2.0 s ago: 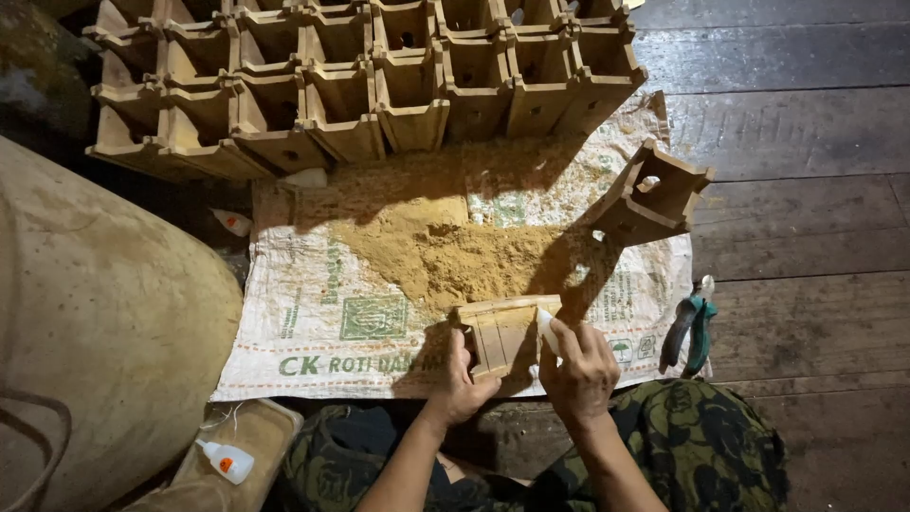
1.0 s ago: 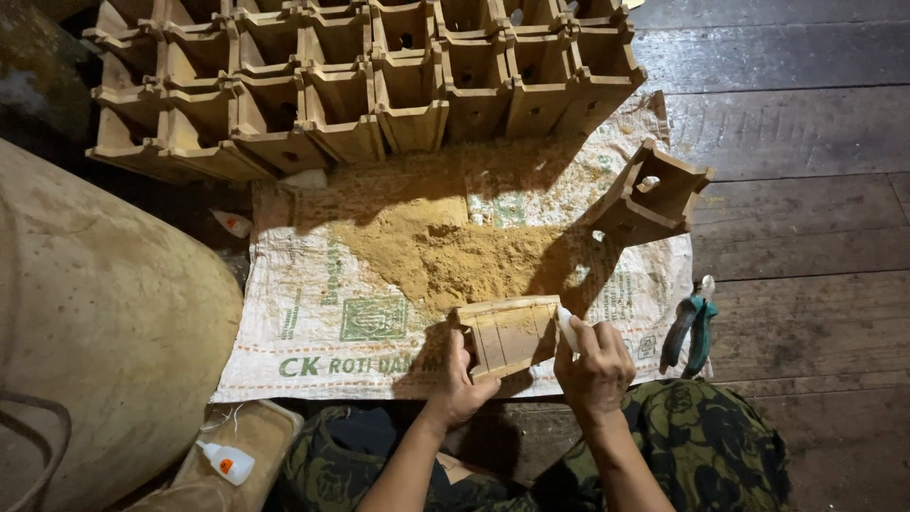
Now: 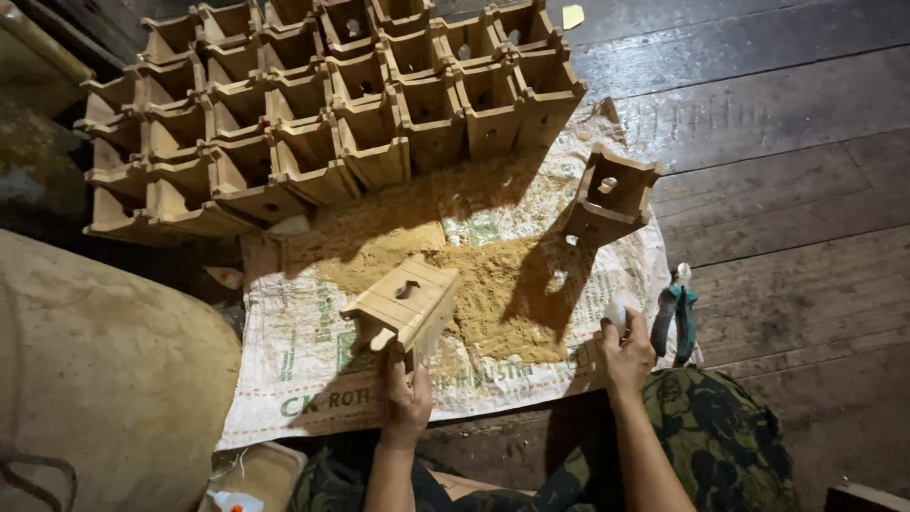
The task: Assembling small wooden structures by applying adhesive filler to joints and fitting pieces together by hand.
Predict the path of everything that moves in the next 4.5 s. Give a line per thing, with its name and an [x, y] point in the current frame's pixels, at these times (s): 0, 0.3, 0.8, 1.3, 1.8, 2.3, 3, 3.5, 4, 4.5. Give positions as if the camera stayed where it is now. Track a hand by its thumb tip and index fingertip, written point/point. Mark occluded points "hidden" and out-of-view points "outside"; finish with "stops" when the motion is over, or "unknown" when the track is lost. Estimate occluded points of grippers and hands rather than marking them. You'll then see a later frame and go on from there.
tapered wooden box with grooved sides: [405, 303] [381, 296] [404, 316] [375, 310] [429, 328] [389, 319] [420, 315] [438, 325] [443, 326] [445, 327]
small white glue bottle: [616, 314] [617, 316] [597, 301] [587, 303] stops
left hand: [422, 362]/[407, 357] [398, 353]/[386, 332] [407, 346]/[359, 326] [383, 356]/[350, 334] [417, 353]/[374, 325] [361, 346]/[340, 341] [393, 331]/[388, 316] [406, 339]/[397, 326] [412, 337]/[400, 325] [415, 338]/[413, 323]
right hand: [612, 325]/[623, 310] [619, 326]/[628, 316] [595, 310]/[609, 311] [609, 307]/[619, 286] [487, 357]/[491, 325] [508, 335]/[512, 316] [500, 321]/[499, 319] [480, 348]/[484, 327] [481, 350]/[494, 333] [483, 358]/[494, 334]

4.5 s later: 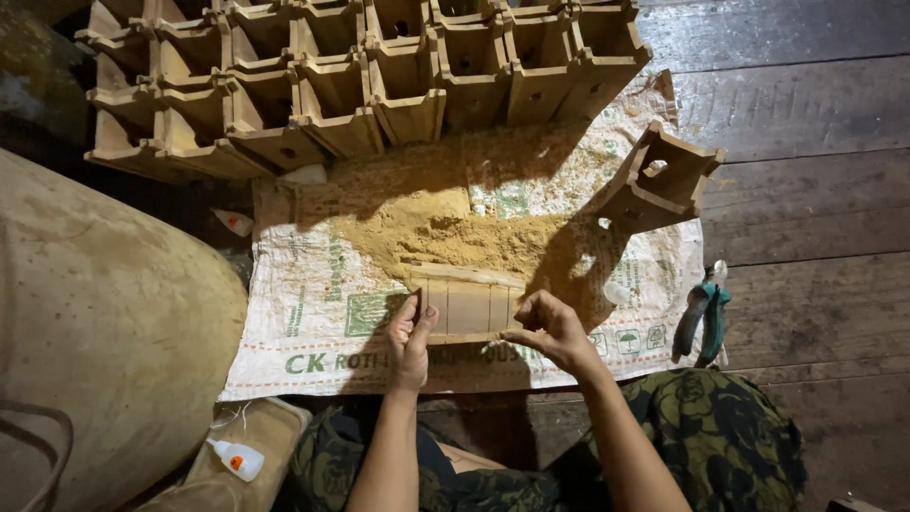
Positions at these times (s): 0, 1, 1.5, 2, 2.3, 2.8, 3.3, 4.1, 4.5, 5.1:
tapered wooden box with grooved sides: [465, 303] [466, 303] [468, 302] [469, 299] [471, 299] [455, 286] [462, 288] [469, 291] stops
right hand: [504, 340]/[518, 317] [505, 333]/[522, 310] [509, 321]/[520, 309] [497, 331]/[519, 310] [507, 307]/[529, 303] [531, 313]/[528, 307] [499, 305]/[505, 309] [460, 348]/[460, 325] [464, 348]/[468, 318] [461, 351]/[457, 333]

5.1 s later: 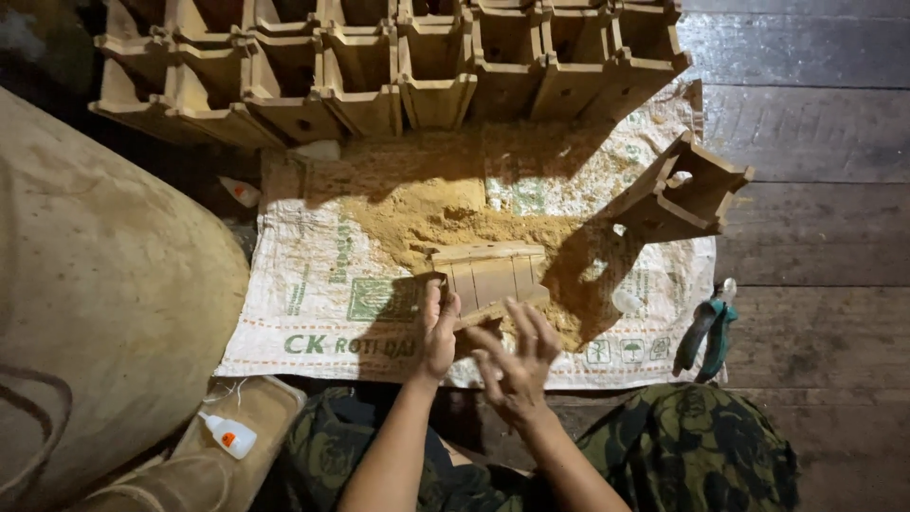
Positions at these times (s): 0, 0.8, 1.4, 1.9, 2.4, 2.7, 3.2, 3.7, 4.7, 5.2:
left hand: [452, 295]/[437, 276] [436, 312]/[431, 284] [428, 302]/[437, 280] [406, 305]/[429, 276] [422, 302]/[439, 283] [402, 299]/[425, 278] [428, 313]/[434, 290] [436, 327]/[441, 300] [423, 316]/[430, 291] [420, 305]/[423, 283]
right hand: [474, 347]/[471, 328] [495, 314]/[502, 323] [458, 344]/[450, 320] [477, 330]/[479, 305] [459, 355]/[456, 337] [530, 319]/[533, 311] [517, 328]/[540, 292] [505, 328]/[538, 292] [540, 324]/[539, 288] [468, 344]/[470, 320]

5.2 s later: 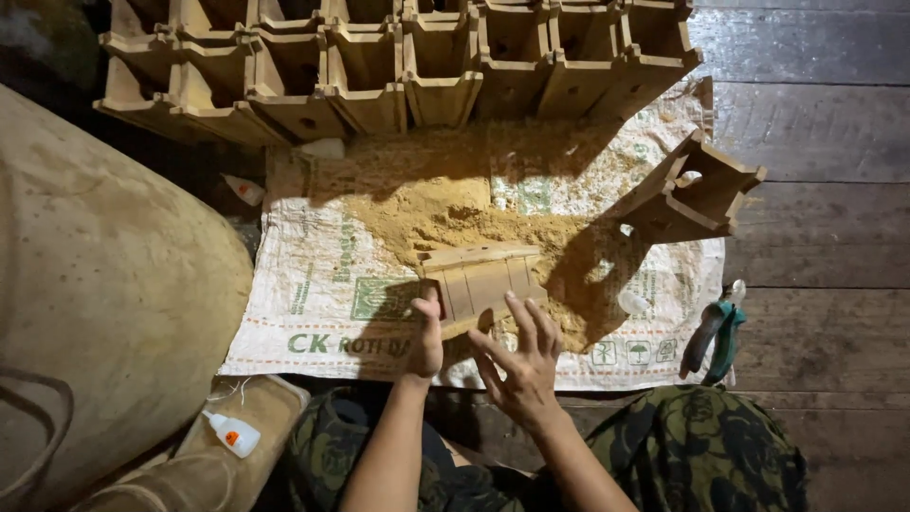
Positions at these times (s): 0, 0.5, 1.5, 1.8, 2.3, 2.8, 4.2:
tapered wooden box with grooved sides: [482, 286] [476, 282] [499, 287] [498, 285] [501, 285] [501, 289] [493, 296]
left hand: [423, 307]/[427, 284] [425, 311]/[432, 292] [451, 322]/[447, 296] [434, 311]/[448, 289] [436, 313]/[449, 291] [450, 317]/[452, 296] [435, 317]/[437, 288]
right hand: [471, 347]/[473, 323] [548, 318]/[549, 313] [460, 353]/[457, 334] [456, 353]/[454, 325] [457, 361]/[465, 326] [456, 365]/[457, 330] [550, 328]/[568, 296]

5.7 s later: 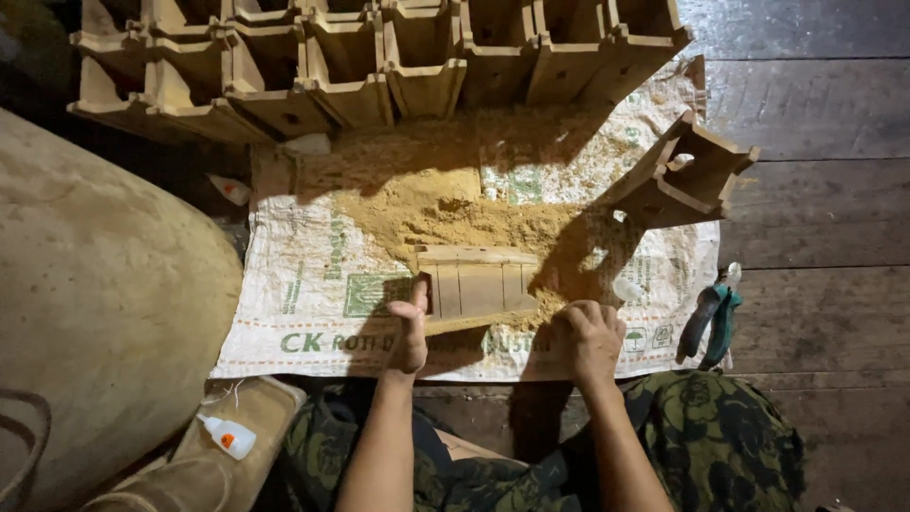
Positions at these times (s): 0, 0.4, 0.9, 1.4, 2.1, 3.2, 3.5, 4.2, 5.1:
tapered wooden box with grooved sides: [476, 287] [483, 290] [486, 294] [478, 285] [484, 281] [493, 284] [496, 286] stops
small white glue bottle: [627, 289] [627, 289] [627, 289] [627, 289] [531, 340] [490, 346] [486, 349] [479, 355] [476, 357]
left hand: [404, 301]/[426, 279] [397, 307]/[429, 280] [410, 308]/[431, 283] [404, 307]/[425, 281] [422, 304]/[433, 280] [415, 308]/[437, 280] [429, 306]/[441, 284] [423, 304]/[446, 283] [426, 305]/[449, 281]
right hand: [561, 322]/[562, 320] [538, 326]/[542, 320] [538, 328]/[549, 309] [613, 303]/[641, 302] [509, 326]/[519, 315] [490, 357]/[501, 337] [485, 358]/[494, 342] [481, 361]/[485, 346] [478, 363]/[479, 349]

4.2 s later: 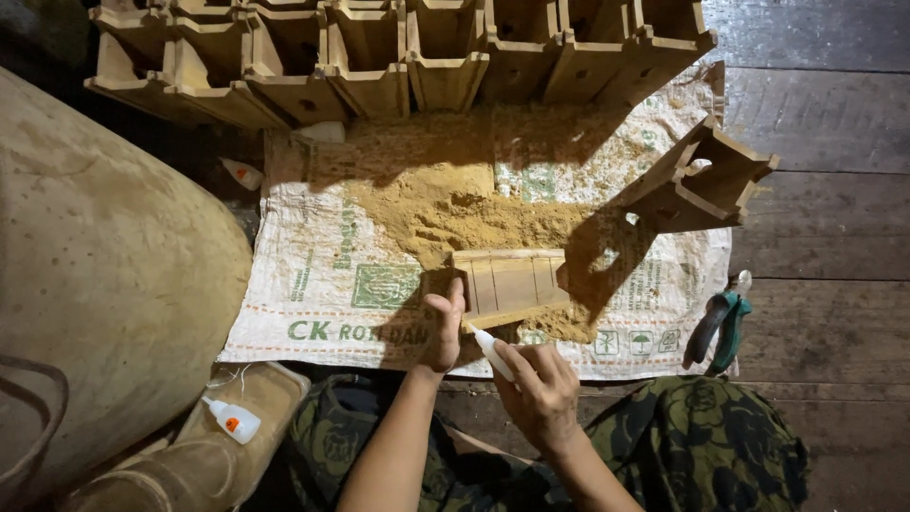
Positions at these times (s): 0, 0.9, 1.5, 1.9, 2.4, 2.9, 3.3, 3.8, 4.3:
small white glue bottle: [492, 351] [489, 354] [490, 353] [500, 352] [510, 347] [524, 344] [534, 341] [548, 338] [559, 335]
right hand: [493, 358]/[498, 343] [490, 360]/[493, 346] [492, 357]/[495, 345] [499, 355]/[502, 344] [509, 350]/[512, 342] [522, 344]/[524, 340] [534, 342]/[535, 339] [547, 338]/[549, 332] [555, 333]/[560, 332]

